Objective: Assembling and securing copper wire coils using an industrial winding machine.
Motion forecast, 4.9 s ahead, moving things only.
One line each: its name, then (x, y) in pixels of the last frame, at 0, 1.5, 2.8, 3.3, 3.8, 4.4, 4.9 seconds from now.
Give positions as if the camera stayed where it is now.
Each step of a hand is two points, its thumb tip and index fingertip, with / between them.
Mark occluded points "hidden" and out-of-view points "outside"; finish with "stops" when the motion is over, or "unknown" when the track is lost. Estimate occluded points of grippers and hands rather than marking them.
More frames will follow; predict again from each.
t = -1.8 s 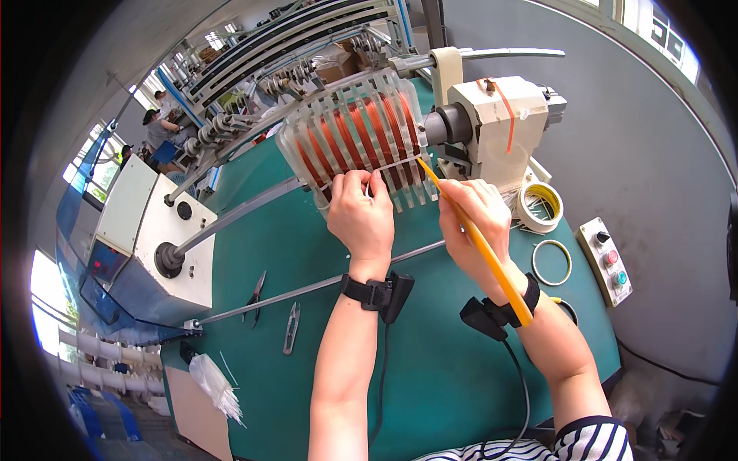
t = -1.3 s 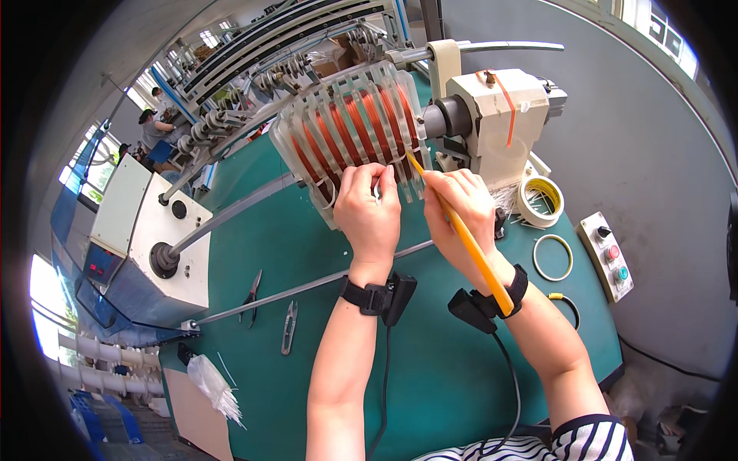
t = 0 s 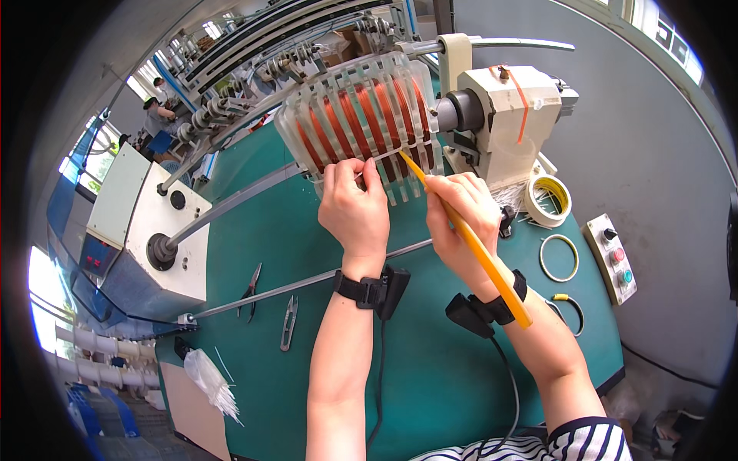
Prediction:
yellow flat stick tool: (470, 239) (438, 245) (426, 233) (451, 236) (460, 237) (433, 232) (456, 236)
white tie strip: (386, 154) (372, 158) (361, 166) (358, 169) (346, 172) (352, 165) (349, 167)
left hand: (370, 162)/(363, 169) (367, 167)/(361, 171) (378, 176)/(375, 166) (368, 179)/(355, 174) (353, 182)/(357, 177) (378, 175)/(377, 167) (376, 195)/(365, 179)
right hand: (432, 194)/(430, 181) (406, 199)/(402, 185) (378, 191)/(368, 182) (399, 197)/(392, 187) (412, 199)/(406, 188) (381, 195)/(373, 183) (405, 200)/(401, 188)

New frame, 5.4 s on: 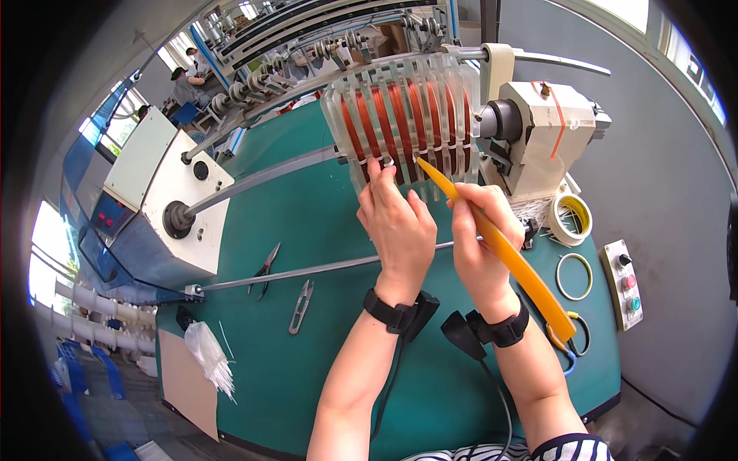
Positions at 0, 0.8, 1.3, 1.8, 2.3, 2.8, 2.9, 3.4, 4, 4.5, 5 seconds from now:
yellow flat stick tool: (503, 248) (501, 238) (494, 243) (486, 249) (492, 248) (497, 243) (497, 244) (480, 241) (481, 239) (471, 239) (460, 242)
white tie strip: (386, 161) (384, 161) (392, 162) (401, 158) (403, 157) (395, 159) stops
left hand: (409, 195)/(394, 168) (380, 169)/(376, 163) (389, 168)/(390, 161) (396, 164)/(396, 163) (402, 165)/(400, 162) (406, 197)/(404, 182) (406, 198)/(404, 181) (407, 199)/(406, 183) (420, 195)/(411, 181) (413, 195)/(403, 183) (416, 193)/(404, 183)
right hand: (459, 204)/(459, 192) (454, 194)/(456, 182) (447, 197)/(450, 186) (440, 202)/(444, 190) (446, 200)/(448, 188) (451, 199)/(454, 186) (450, 199)/(453, 187) (433, 200)/(438, 187) (437, 198)/(439, 185) (429, 202)/(432, 188) (426, 201)/(428, 187)

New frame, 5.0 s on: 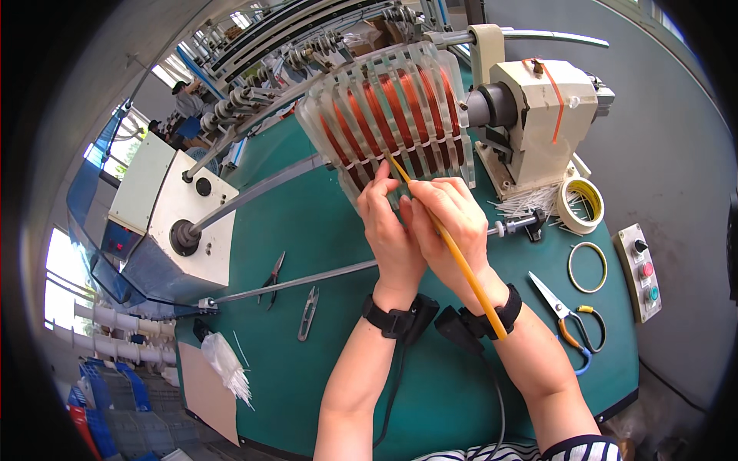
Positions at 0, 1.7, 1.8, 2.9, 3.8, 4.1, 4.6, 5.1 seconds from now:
yellow flat stick tool: (452, 245) (535, 324) stops
metal thread snips: (308, 313) (421, 312) (430, 309) (465, 189) (435, 195) (421, 206) (396, 203) (373, 220)
metal shaft with plastic coil former: (386, 123) (386, 123) (386, 123) (393, 129) (396, 127) (397, 127) (403, 125) (406, 125)
left hand: (409, 193)/(395, 184) (422, 321)/(426, 308) (425, 313)/(427, 299) (371, 203)/(356, 184) (372, 204)/(356, 184) stops
right hand: (417, 202)/(415, 188) (431, 298)/(419, 303) (441, 293)/(429, 299) (460, 145)/(459, 164) (433, 155)/(430, 172) (421, 163)/(420, 181) (400, 162)/(397, 181) (381, 172)/(377, 190)

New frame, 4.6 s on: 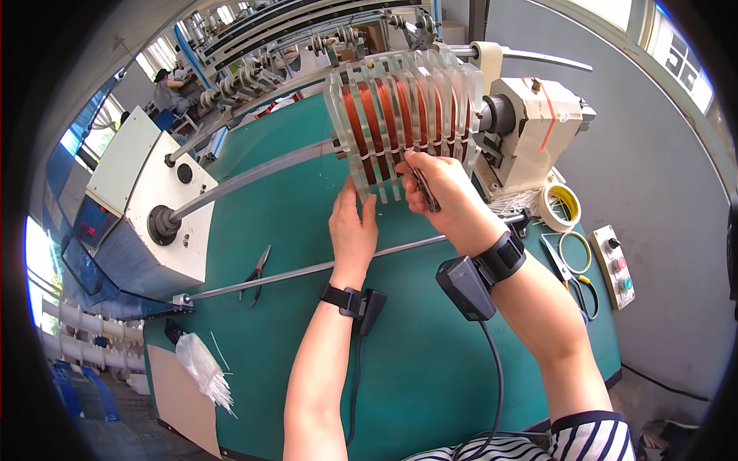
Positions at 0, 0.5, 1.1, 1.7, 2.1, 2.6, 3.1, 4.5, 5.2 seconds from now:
metal thread snips: (422, 187) (404, 200) (348, 300) (320, 333) stops
metal shaft with plastic coil former: (404, 124) (407, 125) (406, 125) (411, 131) (420, 298) (380, 382) (401, 418) (384, 406) (392, 369)
dark metal cylindrical collar: (485, 115) (485, 115) (485, 115) (520, 217) (534, 296) (515, 328) (508, 252) stops
clear plastic end plate: hidden hidden hidden hidden (524, 292) (449, 374) (472, 420) (552, 396) (552, 396)
translucent plastic divider plate: hidden hidden hidden hidden hidden (423, 370) (439, 392) (439, 370) (462, 361)
copper wire coil: hidden hidden hidden hidden (504, 294) (435, 371) (453, 399) (470, 377) (504, 369)
left hand: (370, 197)/(354, 176) (373, 197)/(355, 175) (335, 188)/(324, 162) (321, 142)/(316, 149) (305, 304)/(307, 296) (307, 406)/(303, 390) (402, 383)/(404, 357) (448, 410)/(445, 382) (299, 374)/(298, 386)
right hand: (408, 156)/(403, 173) (390, 164)/(384, 181) (365, 296)/(373, 279) (488, 129)/(477, 94) (514, 316)/(504, 253) (500, 336)/(504, 314) (474, 380)/(487, 342) (474, 409)/(484, 372) (350, 452)/(349, 422)

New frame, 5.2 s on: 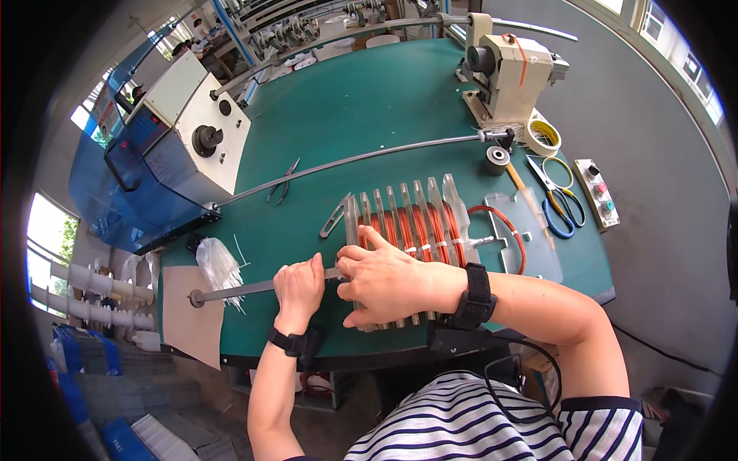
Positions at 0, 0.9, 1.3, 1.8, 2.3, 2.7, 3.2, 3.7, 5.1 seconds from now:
metal shaft with plastic coil former: (398, 254) (375, 252) (372, 247) (372, 247) (373, 246) (368, 255) (363, 256) (362, 255) (357, 258)
translucent plastic divider plate: (459, 230) (506, 245) (511, 256) (526, 236) (549, 235) (535, 237) (535, 237) (535, 237) hidden
translucent plastic divider plate: hidden hidden hidden hidden (466, 234) (437, 239) (432, 225) (459, 230) (522, 219)
translucent plastic divider plate: hidden hidden hidden hidden hidden (420, 208) (415, 210) (418, 217) (496, 227)
copper wire coil: (496, 239) (520, 231) (528, 235) (518, 263) hidden hidden hidden hidden hidden
copper wire coil: (454, 236) (482, 246) (498, 270) (496, 257) (500, 248) (477, 243) stops
left hand: (314, 255)/(311, 275) (471, 261)/(471, 248) (499, 250)/(510, 241) (486, 254)/(485, 246) (483, 266)/(474, 249) (442, 249)/(437, 232) (442, 246)/(440, 223) (425, 251)/(420, 232) (399, 260)/(393, 244)
right hand: (353, 322)/(356, 293) (534, 253)/(527, 223) (520, 262)/(527, 246) (540, 254)/(539, 239) (572, 245)/(572, 228) (454, 293)/(460, 249) (453, 293)/(453, 245) (470, 260)/(479, 233) (527, 226)/(527, 210)

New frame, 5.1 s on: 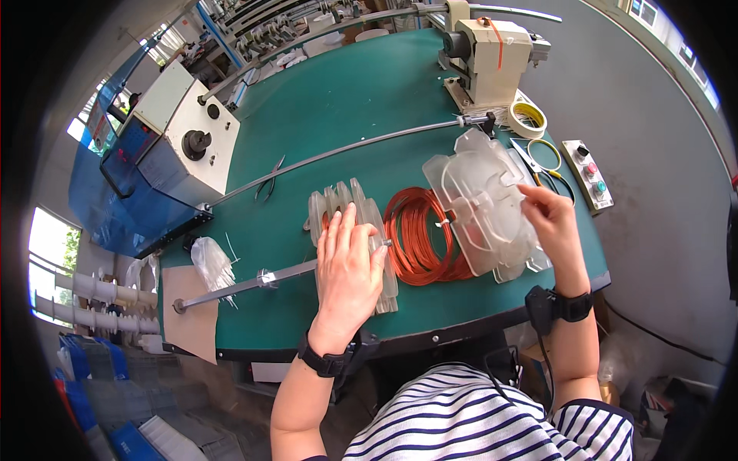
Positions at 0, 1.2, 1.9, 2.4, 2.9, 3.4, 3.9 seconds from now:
translucent plastic divider plate: hidden (374, 248) (401, 240) (526, 188) (526, 188) (526, 188) hidden
translucent plastic divider plate: hidden (343, 223) (354, 249) (372, 248) (366, 247) (421, 239) (537, 196)
copper wire coil: (436, 236) (436, 236) (436, 236) (436, 236) (436, 236) (436, 236) (453, 222)
copper wire coil: hidden (348, 229) (361, 251) (380, 248) (388, 235) (440, 228) (424, 234)
copper wire coil: hidden hidden (342, 255) (360, 255) (345, 233) (390, 237) (417, 240)
left hand: (377, 247)/(370, 232) (365, 252)/(357, 241) (318, 264)/(323, 251) (336, 267)/(334, 248) (360, 251)/(360, 237) (379, 271)/(383, 248) (461, 262)/(446, 243)
right hand: (507, 209)/(507, 193) (400, 294)/(392, 258) (436, 246)/(433, 214) (404, 291)/(394, 251) (393, 287)/(384, 241) (454, 248)/(454, 216) (587, 196)/(566, 197)

